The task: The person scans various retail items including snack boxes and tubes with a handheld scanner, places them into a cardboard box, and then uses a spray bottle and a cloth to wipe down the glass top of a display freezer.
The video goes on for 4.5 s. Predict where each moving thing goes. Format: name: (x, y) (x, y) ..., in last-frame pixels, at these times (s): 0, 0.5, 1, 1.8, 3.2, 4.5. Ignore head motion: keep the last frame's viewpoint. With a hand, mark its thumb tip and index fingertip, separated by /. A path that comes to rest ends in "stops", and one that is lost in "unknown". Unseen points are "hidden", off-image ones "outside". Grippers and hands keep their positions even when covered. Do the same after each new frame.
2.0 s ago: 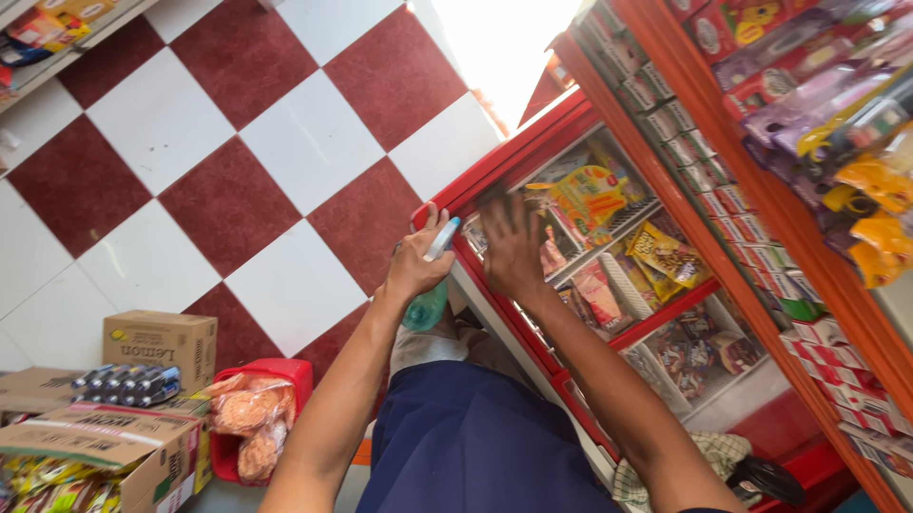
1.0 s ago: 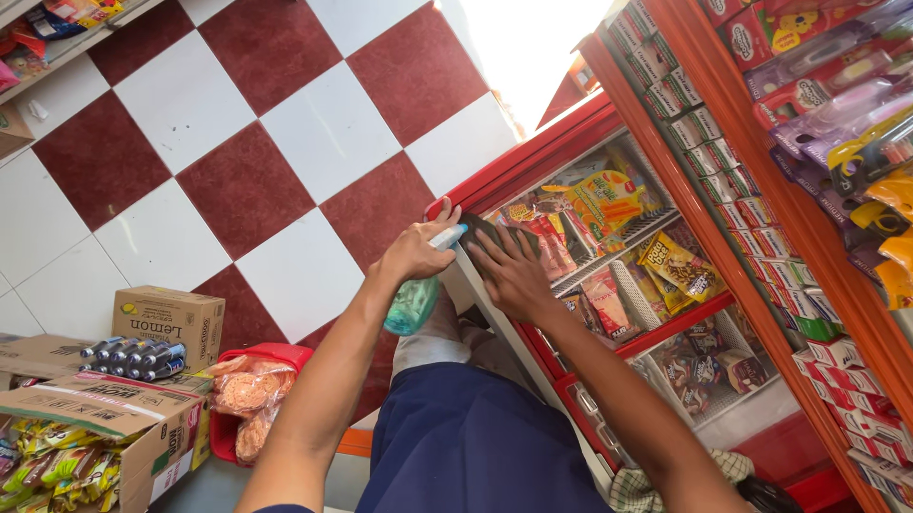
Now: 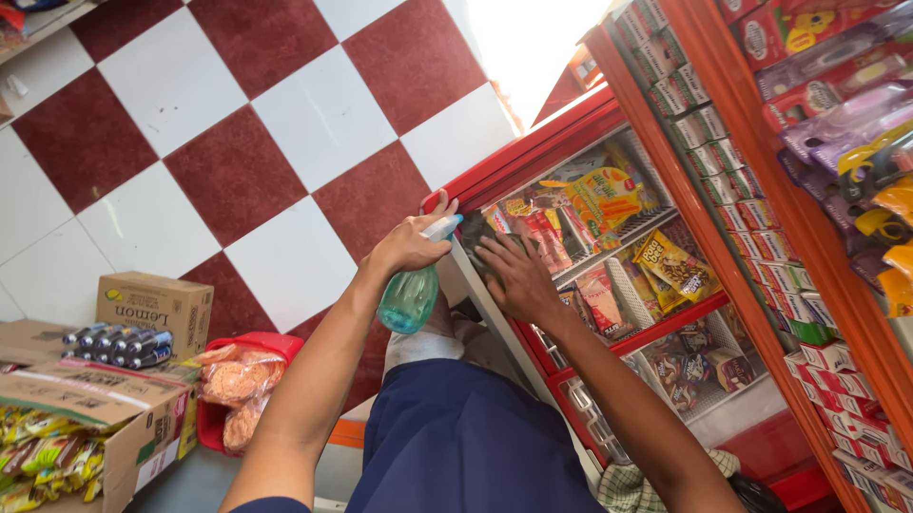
teal spray bottle: (412, 291) (415, 284) (412, 285) (419, 287) (527, 291) (539, 416)
olive green cloth: (482, 238) (487, 229) (500, 249) (541, 132) (466, 232) (506, 368)
left hand: (446, 247)/(456, 202) (448, 243)/(460, 194) (447, 246)/(456, 195) (448, 247)/(460, 196) (453, 232)/(445, 195) (486, 366)/(521, 370)
right hand: (487, 277)/(479, 247) (476, 262)/(469, 232) (495, 267)/(489, 259) (500, 160)/(523, 129) (508, 309)/(523, 260) (531, 416)/(553, 392)

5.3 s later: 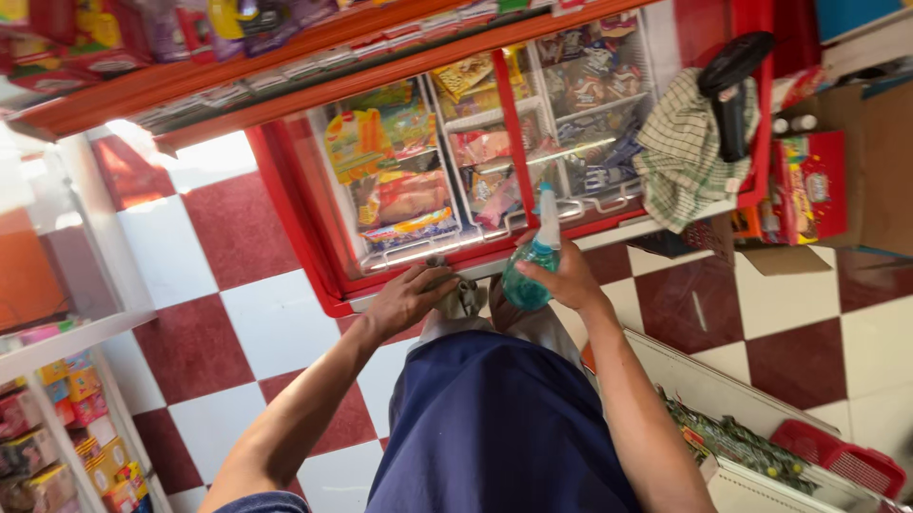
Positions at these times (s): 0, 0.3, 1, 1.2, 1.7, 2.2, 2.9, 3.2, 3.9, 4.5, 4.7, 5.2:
teal spray bottle: (534, 268) (554, 264) (542, 272) (529, 272) (535, 270) (529, 258) (534, 266) (537, 268) (549, 249) (636, 187) (675, 199) (715, 191)
olive green cloth: (456, 292) (496, 278) (409, 238) (484, 238) (482, 240) (449, 103) (467, 149) (475, 165) (474, 205) (564, 154) (542, 163) (542, 163)
green and white checkered towel: (685, 151) (685, 151) (685, 151) (685, 151) (685, 151) (685, 151) (685, 151) (685, 151) (685, 151) (685, 151) (685, 151) (735, 137)
left hand: (430, 301)/(459, 279) (474, 289)/(500, 263) (413, 258)/(406, 211) (487, 270)/(488, 218) (471, 267)/(496, 241) (446, 125)/(452, 121) (467, 176)/(469, 163) (486, 195)/(484, 177) (485, 222)/(480, 187) (599, 170)/(603, 157) (651, 155)/(645, 127) (746, 108)/(696, 71)
right hand: (520, 268)/(522, 244) (539, 264)/(545, 241) (535, 259)/(536, 246) (522, 260)/(523, 248) (527, 258)/(527, 244) (517, 246)/(519, 234) (530, 246)/(529, 232) (540, 246)/(538, 234) (554, 198)/(546, 191) (628, 178)/(642, 142) (678, 173)/(683, 145) (760, 135)/(748, 120)

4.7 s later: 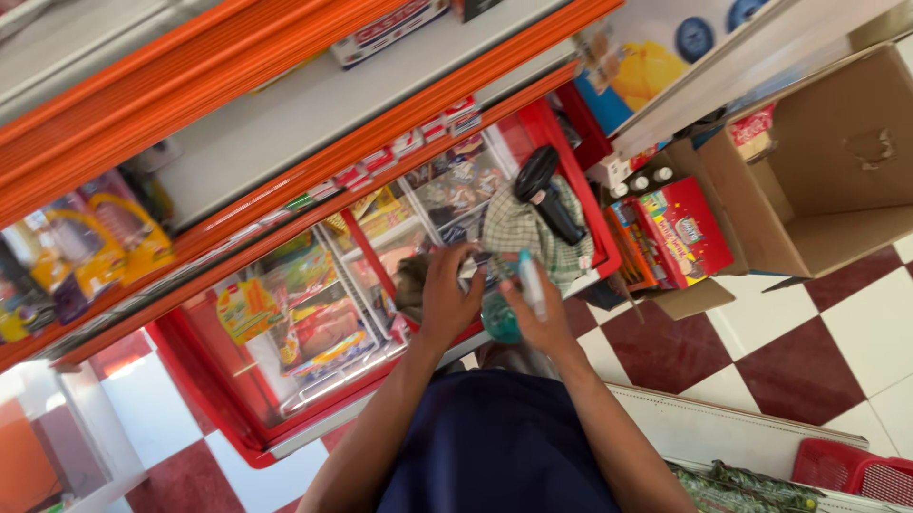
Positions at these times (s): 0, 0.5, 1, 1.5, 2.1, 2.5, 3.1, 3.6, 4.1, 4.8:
teal spray bottle: (508, 305) (563, 281) (539, 295) (350, 374) (373, 348) (426, 350) (413, 346) (406, 336) (427, 335) (451, 330)
olive green cloth: (414, 284) (414, 284) (414, 284) (414, 284) (414, 284) (414, 261) (394, 270) (324, 278) (375, 213) (417, 230)
black barcode scanner: (545, 191) (547, 193) (508, 208) (297, 283) (299, 266) (296, 330) stops
green and white checkered towel: (531, 235) (562, 234) (512, 261) (316, 300) (313, 336) (275, 354) stops
left hand: (482, 268)/(472, 245) (569, 208)/(522, 182) (521, 222)/(483, 205) (288, 294)/(261, 277) (300, 282)/(253, 261) (425, 313)/(422, 274) (381, 297)/(375, 281) (316, 291)/(301, 277) (384, 242)/(366, 208) (418, 252)/(412, 235)
right hand: (503, 284)/(508, 255) (583, 231)/(580, 214) (544, 251)/(535, 222) (320, 332)/(312, 305) (367, 301)/(368, 284) (448, 295)/(440, 292) (405, 282)/(405, 287) (396, 270)/(397, 282) (429, 270)/(425, 279) (456, 268)/(447, 277)

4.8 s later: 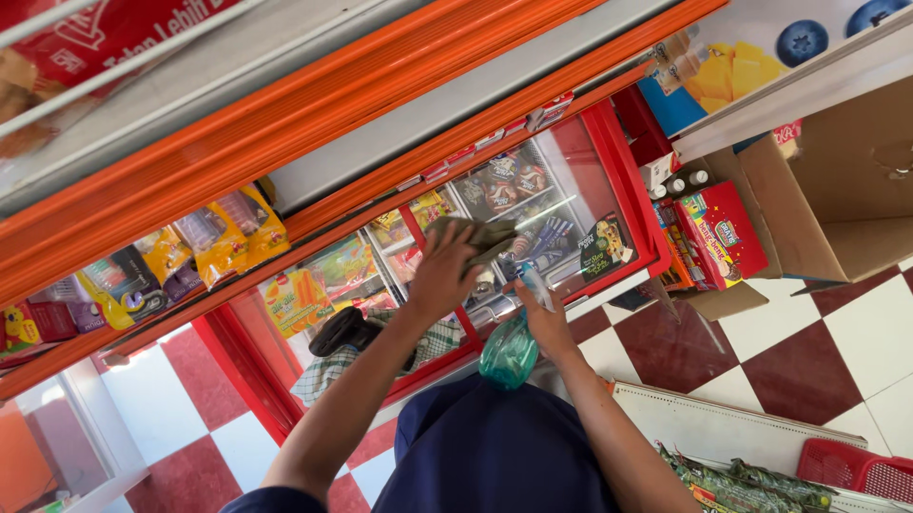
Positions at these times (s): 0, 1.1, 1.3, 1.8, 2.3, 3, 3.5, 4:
teal spray bottle: (511, 343) (520, 337) (520, 332) (541, 324) (586, 306) (568, 278) (576, 310) (591, 313)
olive green cloth: (472, 239) (465, 217) (466, 218) (507, 202) (575, 174) (470, 229) (456, 240) (467, 219)
left hand: (480, 263)/(473, 246) (486, 251)/(487, 221) (491, 263)/(486, 236) (541, 228)/(527, 190) (603, 195)/(592, 156) (491, 259)/(483, 233) (484, 265)/(466, 236) (507, 242)/(486, 205)
right hand: (518, 281)/(506, 289) (526, 278)/(513, 280) (528, 273)/(515, 274) (562, 268)/(545, 272) (619, 249)/(595, 255) (565, 208)/(553, 221) (568, 237)/(566, 253) (583, 250)/(579, 257)

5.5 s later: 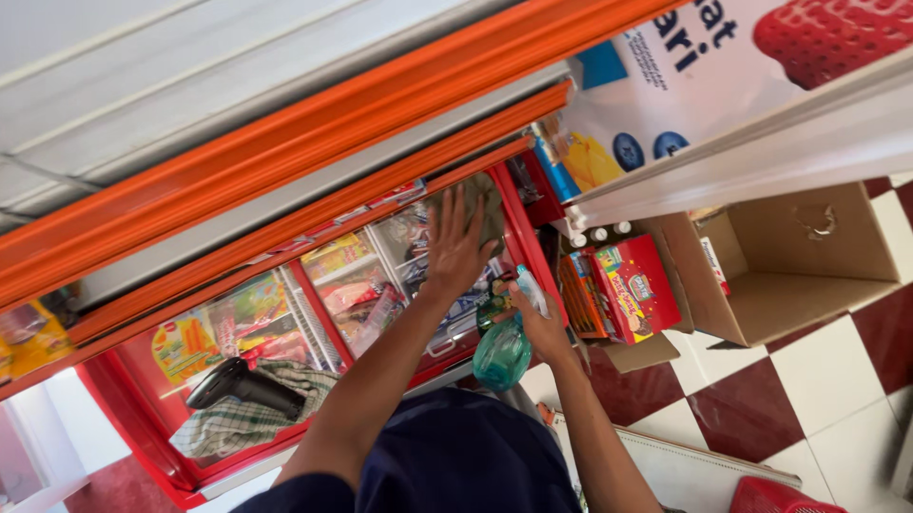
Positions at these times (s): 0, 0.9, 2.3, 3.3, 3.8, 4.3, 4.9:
teal spray bottle: (505, 348) (468, 367) (405, 399) (438, 419) (414, 394) (451, 400) (482, 402)
olive green cloth: (471, 215) (364, 257) (353, 302) (425, 302) (370, 297) (437, 252) (490, 235)
left hand: (496, 244)/(480, 198) (386, 293)/(364, 260) (365, 345)/(345, 304) (417, 336)/(421, 300) (385, 335)/(368, 295) (461, 290)/(446, 246) (517, 272)/(507, 224)
right hand: (513, 285)/(500, 289) (471, 304)/(461, 308) (410, 339)/(408, 335) (464, 360)/(453, 363) (411, 334)/(410, 335) (460, 336)/(455, 331) (503, 340)/(494, 335)

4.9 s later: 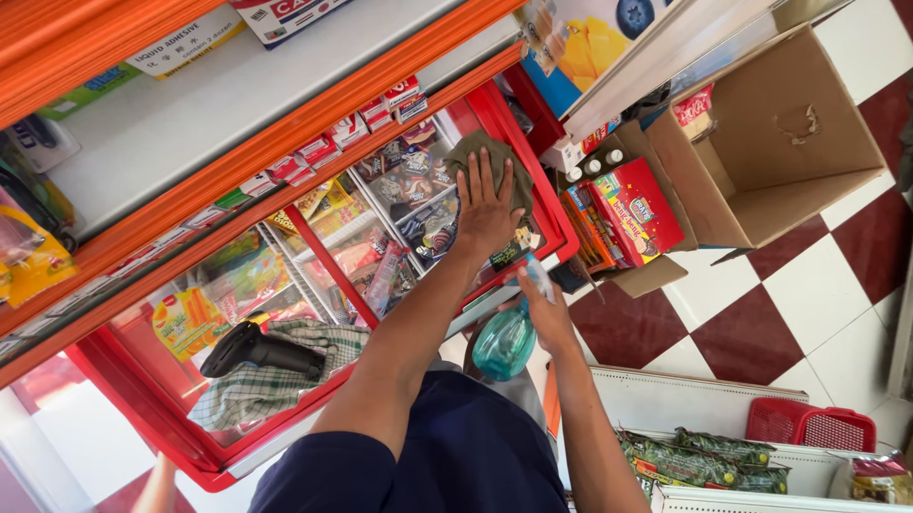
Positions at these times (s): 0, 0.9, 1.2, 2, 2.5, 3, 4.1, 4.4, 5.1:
teal spray bottle: (506, 336) (473, 342) (477, 350) (506, 338) (497, 335) (440, 343) (345, 340) stops
olive green cloth: (491, 174) (365, 253) (411, 221) (514, 223) (487, 226) (439, 251) (391, 271) (388, 275) (375, 285)
left hand: (521, 208)/(506, 161) (356, 260)/(338, 229) (414, 238)/(398, 198) (544, 255)/(510, 197) (509, 266)/(488, 208) (424, 334)/(432, 265) (330, 289)/(324, 267) (330, 287)/(328, 266) (324, 286)/(319, 262)
right hand: (521, 270)/(509, 271) (487, 274)/(477, 283) (492, 280)/(480, 292) (523, 279)/(516, 287) (512, 275)/(504, 283) (436, 289)/(448, 269) (378, 318)/(366, 283) (406, 312)/(373, 293) (382, 331)/(364, 300)

